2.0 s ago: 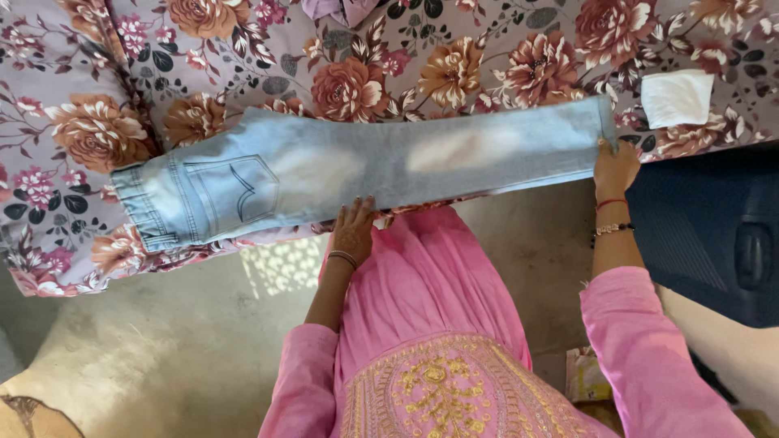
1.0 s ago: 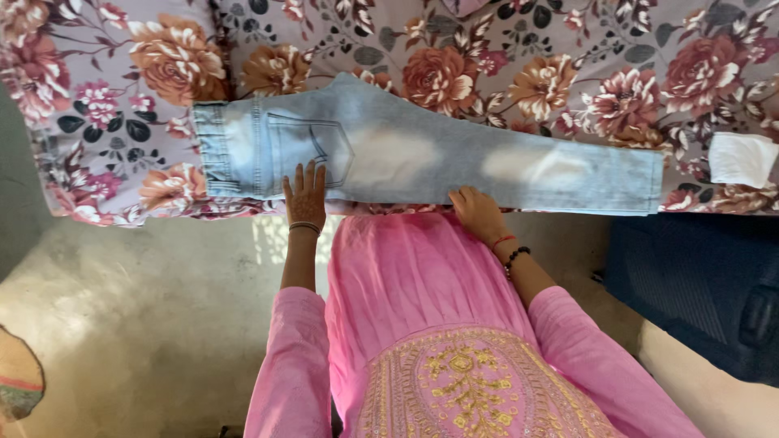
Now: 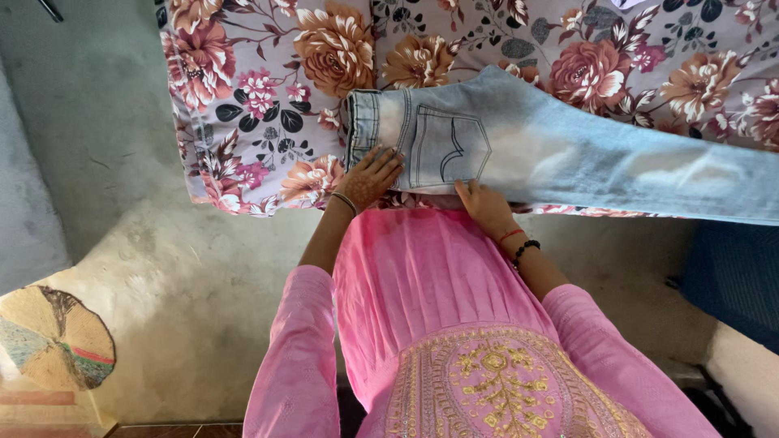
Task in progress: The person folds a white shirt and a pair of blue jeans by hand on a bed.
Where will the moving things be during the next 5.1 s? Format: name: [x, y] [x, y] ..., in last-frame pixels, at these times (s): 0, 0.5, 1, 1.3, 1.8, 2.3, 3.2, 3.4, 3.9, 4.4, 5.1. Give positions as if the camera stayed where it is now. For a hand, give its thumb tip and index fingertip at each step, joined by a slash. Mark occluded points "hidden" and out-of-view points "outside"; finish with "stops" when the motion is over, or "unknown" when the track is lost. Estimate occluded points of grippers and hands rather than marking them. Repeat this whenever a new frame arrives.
light blue jeans: [554, 152] [534, 148] [511, 153] [498, 153] [508, 147] [539, 155] [544, 164] [548, 166] [548, 171] [546, 169] [498, 143]
left hand: [386, 189]/[401, 164] [371, 176]/[377, 151] [353, 124]/[344, 95] [362, 136]/[348, 101] [355, 137]/[338, 105] [361, 167]/[331, 154] [358, 176]/[350, 175] [366, 183]/[360, 186] [369, 189]/[364, 184] [354, 183]/[358, 190] [525, 181]/[498, 152]
right hand: [467, 199]/[459, 182] [445, 172]/[443, 163] [472, 88]/[466, 77] [462, 95]/[448, 76] [453, 98]/[447, 86] [461, 198]/[463, 173] [481, 209]/[478, 192] [480, 210]/[478, 193] [485, 220]/[482, 200] [521, 221]/[516, 199] [647, 191]/[675, 177]

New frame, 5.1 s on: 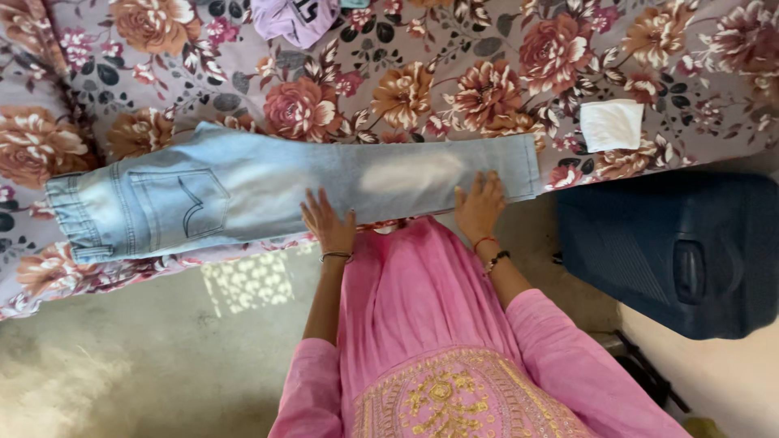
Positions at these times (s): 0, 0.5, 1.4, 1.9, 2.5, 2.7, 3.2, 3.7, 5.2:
light blue jeans: [298, 185] [299, 179] [303, 183] [300, 185] [327, 184] [363, 174] [361, 162] [337, 173] [327, 191]
left hand: [348, 211]/[307, 191] [400, 227]/[400, 200] [377, 217]/[378, 211] [378, 220]/[379, 212] [420, 231]/[411, 184] [448, 227]/[444, 181] [438, 205]/[423, 180] [364, 187]/[359, 181] [232, 221]/[211, 217]
right hand: [456, 191]/[476, 171] [493, 187]/[513, 164] [509, 188]/[512, 189] [504, 186]/[511, 187] [536, 159]/[537, 162] [597, 140]/[599, 139] [543, 116]/[551, 111] [377, 230]/[369, 210] [431, 210]/[431, 193]

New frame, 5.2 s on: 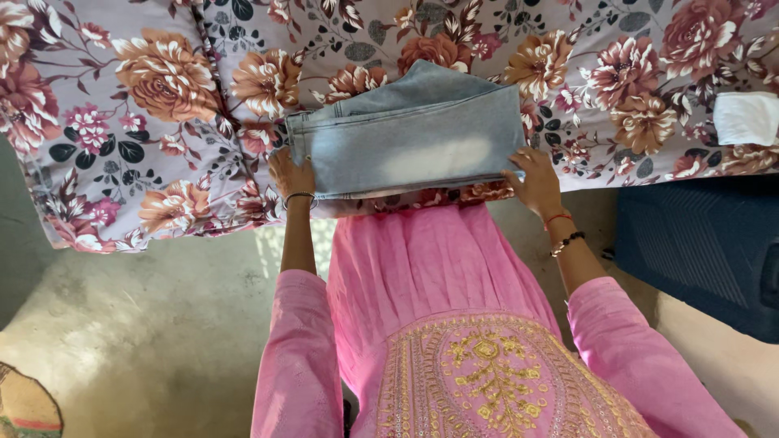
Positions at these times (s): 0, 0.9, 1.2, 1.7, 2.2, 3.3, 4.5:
light blue jeans: [408, 140] [412, 123] [424, 84] [443, 93] [432, 89] stops
left hand: [309, 159]/[289, 152] [312, 133]/[307, 135] [299, 113]/[297, 112] [336, 133]/[316, 117] [336, 101]/[322, 74] [328, 126]/[314, 128] [331, 103]/[307, 96]
right hand: [510, 173]/[514, 155] [514, 136]/[512, 128] [549, 110]/[548, 96] [561, 111]/[573, 93] [508, 60]/[509, 42] [460, 164]/[455, 130] [492, 116]/[494, 91]

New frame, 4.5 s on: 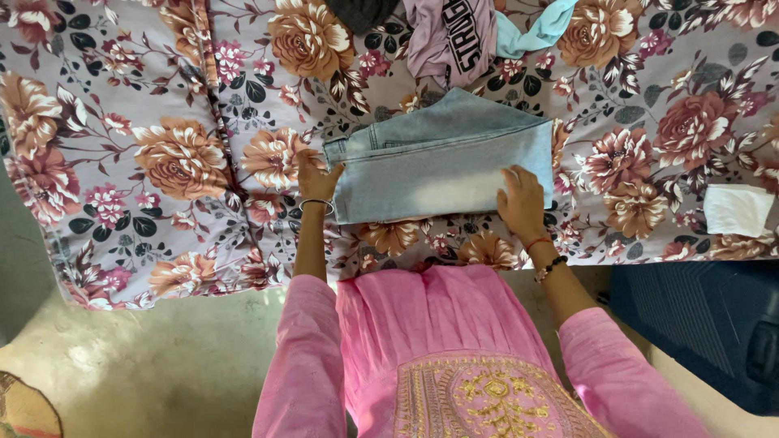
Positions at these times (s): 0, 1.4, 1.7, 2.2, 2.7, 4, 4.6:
light blue jeans: [441, 161] [443, 167] [449, 166] [449, 170] [390, 208] [409, 232] [444, 209]
left hand: [345, 166]/[322, 157] [356, 201]/[335, 203] [358, 197]/[335, 197] [359, 204]/[341, 209] [287, 226]/[273, 219] [548, 293]/[539, 253] [608, 252]/[606, 222]
right hand: [501, 192]/[504, 169] [495, 221]/[490, 194] [524, 210]/[515, 189] [543, 216]/[547, 186] [503, 254]/[500, 227] [550, 264]/[566, 217] [693, 224]/[690, 217]

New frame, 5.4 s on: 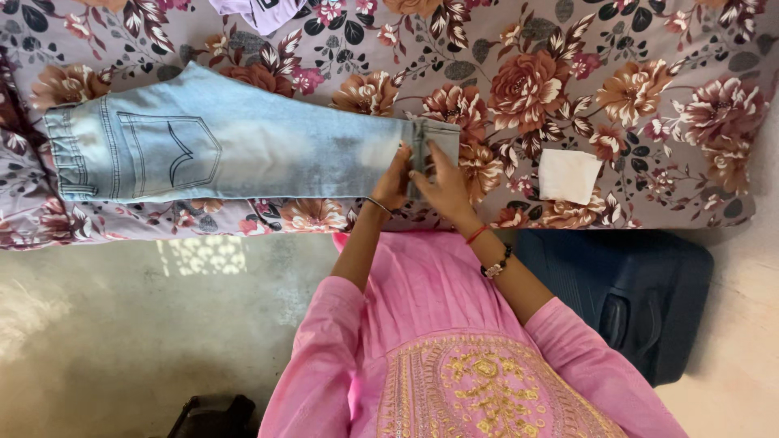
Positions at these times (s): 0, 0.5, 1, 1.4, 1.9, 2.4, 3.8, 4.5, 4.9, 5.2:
light blue jeans: [268, 144] [261, 145] [257, 146] [260, 146] [302, 136] [306, 134] [311, 147] [306, 154] [375, 133] [391, 137]
left hand: [404, 144]/[427, 149] [377, 163]/[364, 153] [401, 175]/[379, 157] [409, 156]/[383, 141] [453, 140]/[429, 115] [417, 129]/[445, 128] [336, 149]/[331, 146] [367, 152]/[330, 141] [434, 129]/[408, 117] [427, 133]/[446, 131]
right hand: [414, 173]/[431, 138] [419, 214]/[417, 184] [443, 174]/[438, 169] [426, 168]/[425, 158] [468, 160]/[468, 141] [416, 162]/[424, 141] [413, 180]/[419, 151] [412, 159]/[412, 154] [455, 143]/[466, 110] [428, 154]/[437, 114]

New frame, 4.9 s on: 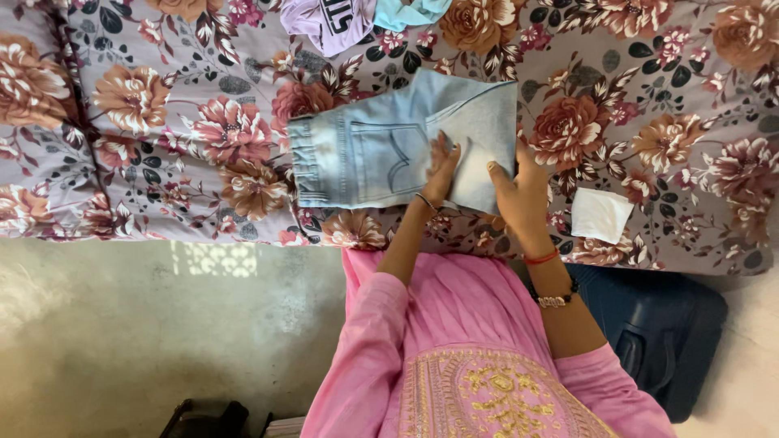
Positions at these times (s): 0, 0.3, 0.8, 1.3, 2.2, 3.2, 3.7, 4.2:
light blue jeans: [408, 146] [421, 151] [423, 151] [412, 151] [457, 144] [438, 150] [451, 157] [534, 161]
left hand: [463, 147]/[436, 133] [454, 149]/[471, 149] [375, 160]/[387, 167] [351, 155]/[349, 156] [437, 185]/[420, 179] [437, 206]/[440, 221] [440, 203]/[434, 192] [505, 207]/[491, 188]
right hand: [490, 163]/[504, 133] [460, 171]/[473, 133] [382, 180]/[394, 140] [375, 212]/[374, 173] [417, 177]/[442, 169] [484, 181]/[481, 177] [492, 191]/[485, 182] [555, 222]/[558, 210]

